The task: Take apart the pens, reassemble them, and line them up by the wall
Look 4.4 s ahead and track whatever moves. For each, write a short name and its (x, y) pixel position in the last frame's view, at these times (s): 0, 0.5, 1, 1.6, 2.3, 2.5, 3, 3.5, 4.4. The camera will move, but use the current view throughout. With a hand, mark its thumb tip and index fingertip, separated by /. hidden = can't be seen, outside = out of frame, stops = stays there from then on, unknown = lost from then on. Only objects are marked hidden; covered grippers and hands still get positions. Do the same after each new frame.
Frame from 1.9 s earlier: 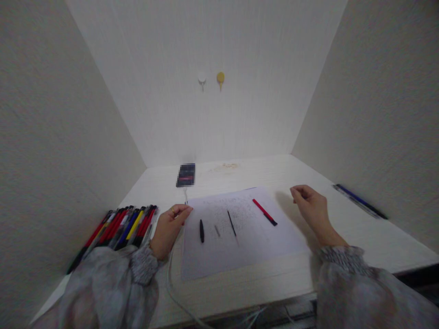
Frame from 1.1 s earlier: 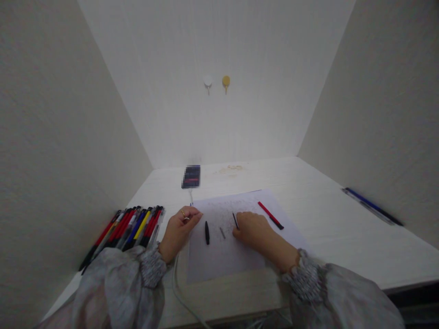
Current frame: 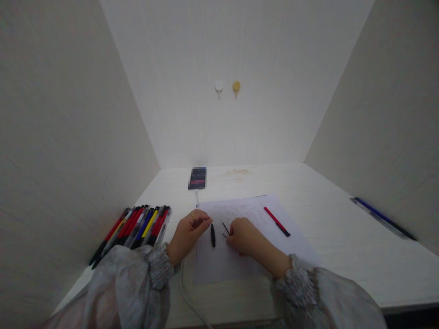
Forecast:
black pen grip and tip section: (213, 235) (213, 235) (213, 235) (213, 235) (213, 235) (213, 235) (213, 234) (201, 206) (205, 210)
thin ink refill: (227, 230) (218, 218) (216, 223) (215, 226) (217, 230) (219, 221) (223, 217) (221, 220) (216, 221)
small metal spring: (225, 236) (217, 225) (212, 220) (206, 215) (213, 212) (215, 211) (219, 205) (217, 209) hidden
left hand: (210, 221)/(211, 222) (214, 225)/(215, 220) (201, 208)/(203, 211) (201, 209)/(203, 211) (213, 223)/(214, 223) (213, 223)/(211, 222) (219, 236)/(207, 238) (202, 208)/(205, 211) (206, 211)/(209, 212)
right hand: (233, 239)/(231, 242) (221, 230)/(221, 236) (219, 230)/(220, 241) (218, 233)/(220, 245) (216, 236)/(217, 239) (219, 230)/(221, 233) (222, 225)/(223, 229) (221, 228)/(222, 232) (221, 227)/(220, 231)

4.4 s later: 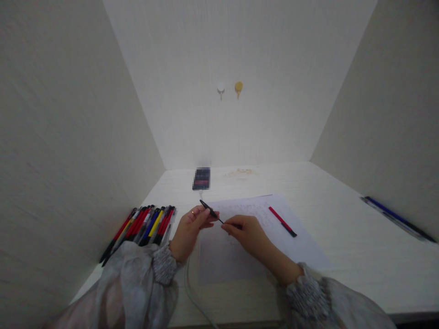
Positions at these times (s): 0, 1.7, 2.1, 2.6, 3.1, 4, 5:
red pen barrel: (283, 222) (283, 222) (283, 222) (283, 222) (271, 213) (231, 231) (229, 226)
black pen grip and tip section: (209, 209) (208, 221) (206, 222) (205, 222) stops
thin ink refill: (219, 220) (211, 214) (208, 216) (206, 216) (203, 215) (200, 215) (196, 215)
left hand: (209, 211)/(213, 212) (216, 223)/(216, 222) (218, 223)/(217, 226) (217, 224)/(216, 228) (216, 223)/(216, 225) (215, 222)/(214, 223) (214, 221)/(215, 221)

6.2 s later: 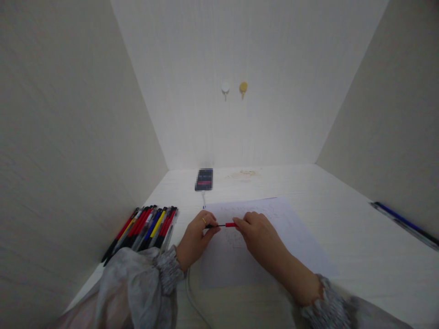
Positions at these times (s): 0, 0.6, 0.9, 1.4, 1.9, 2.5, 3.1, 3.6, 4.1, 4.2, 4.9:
red pen barrel: (239, 225) (237, 228) (237, 229) (236, 233) (238, 236) (240, 239) (243, 235) stops
black pen grip and tip section: (209, 227) (213, 231) (213, 229) (212, 230) (213, 230) (217, 234) (216, 236) (215, 234) stops
left hand: (218, 227)/(219, 226) (220, 234)/(219, 226) (220, 231)/(222, 230) (221, 235)/(217, 223) (222, 236)/(219, 226) (225, 237)/(230, 234) (225, 238)/(229, 231) (223, 239)/(226, 223) (222, 236)/(224, 221) stops
right hand: (240, 227)/(233, 222) (243, 229)/(239, 230) (244, 229)/(240, 232) (241, 231)/(233, 231) (246, 232)/(240, 234) (238, 227)/(238, 231) (250, 227)/(248, 234) (251, 229)/(252, 239) (249, 233)/(250, 234) (249, 234)/(249, 225) (254, 237)/(246, 228)

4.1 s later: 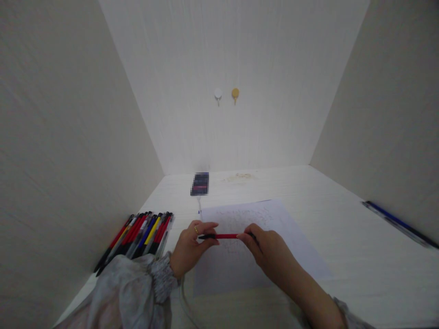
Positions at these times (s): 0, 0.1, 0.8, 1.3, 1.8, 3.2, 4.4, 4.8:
red pen barrel: (235, 236) (235, 235) (235, 237) (234, 238) (236, 237) (243, 245) (320, 250) (339, 272)
black pen grip and tip section: (208, 237) (208, 236) (208, 237) (207, 238) (209, 232) (214, 235) (278, 246) (292, 265)
left hand: (216, 240)/(218, 225) (216, 240)/(218, 225) (216, 240)/(217, 225) (216, 242)/(217, 225) (215, 238)/(212, 217) (210, 235)/(209, 229) (214, 238)/(216, 227) (214, 234)/(217, 231)
right hand: (241, 236)/(243, 238) (242, 238)/(242, 228) (246, 240)/(238, 232) (244, 240)/(239, 241) (249, 235)/(248, 248) (254, 240)/(253, 256) (358, 250)/(349, 248) (382, 275)/(377, 266)

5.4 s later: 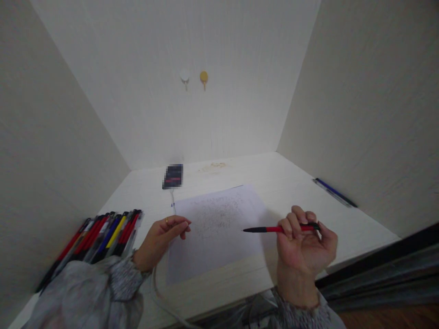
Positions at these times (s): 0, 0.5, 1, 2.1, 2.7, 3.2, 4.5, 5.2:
red pen barrel: (292, 228) (290, 227) (268, 223) (295, 207) (263, 204) (261, 199) (255, 202) (275, 192)
black pen grip and tip section: (255, 230) (255, 230) (234, 222) (261, 220) (240, 213) (237, 211) (243, 217) (253, 210)
left hand: (186, 224)/(190, 223) (191, 229)/(194, 228) (194, 234)/(197, 232) stops
right hand: (320, 225)/(317, 222) (325, 220)/(317, 222) (295, 205)/(263, 208) (313, 192)/(298, 195) (253, 196)/(255, 199) (245, 203)/(250, 203) (245, 205)/(250, 216) (266, 186)/(259, 192)

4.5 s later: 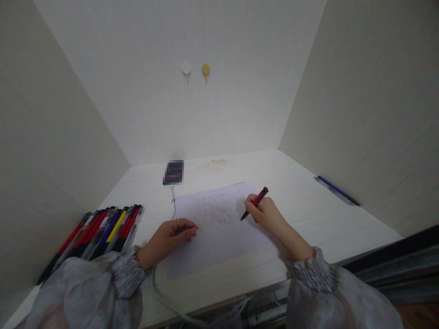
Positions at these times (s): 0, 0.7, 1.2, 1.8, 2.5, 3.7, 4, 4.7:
red pen barrel: (259, 198) (281, 189) (292, 192) (278, 180) (326, 186) (324, 183) (320, 183) (320, 183)
black pen grip and tip section: (246, 214) (257, 206) (267, 211) (274, 209) hidden hidden (343, 200) hidden
left hand: (196, 231)/(198, 230) (196, 230)/(198, 230) (195, 231)/(198, 230) (196, 231)/(198, 231) (193, 232)/(195, 231) (197, 231)/(200, 232) (189, 224)/(193, 223) (146, 213)/(147, 214)
right hand: (248, 202)/(252, 213) (270, 183)/(263, 188) (310, 180)/(287, 198) (269, 183)/(267, 186) (324, 190)/(323, 191) (329, 187)/(335, 190) (280, 181)/(283, 183) (252, 190)/(253, 193)

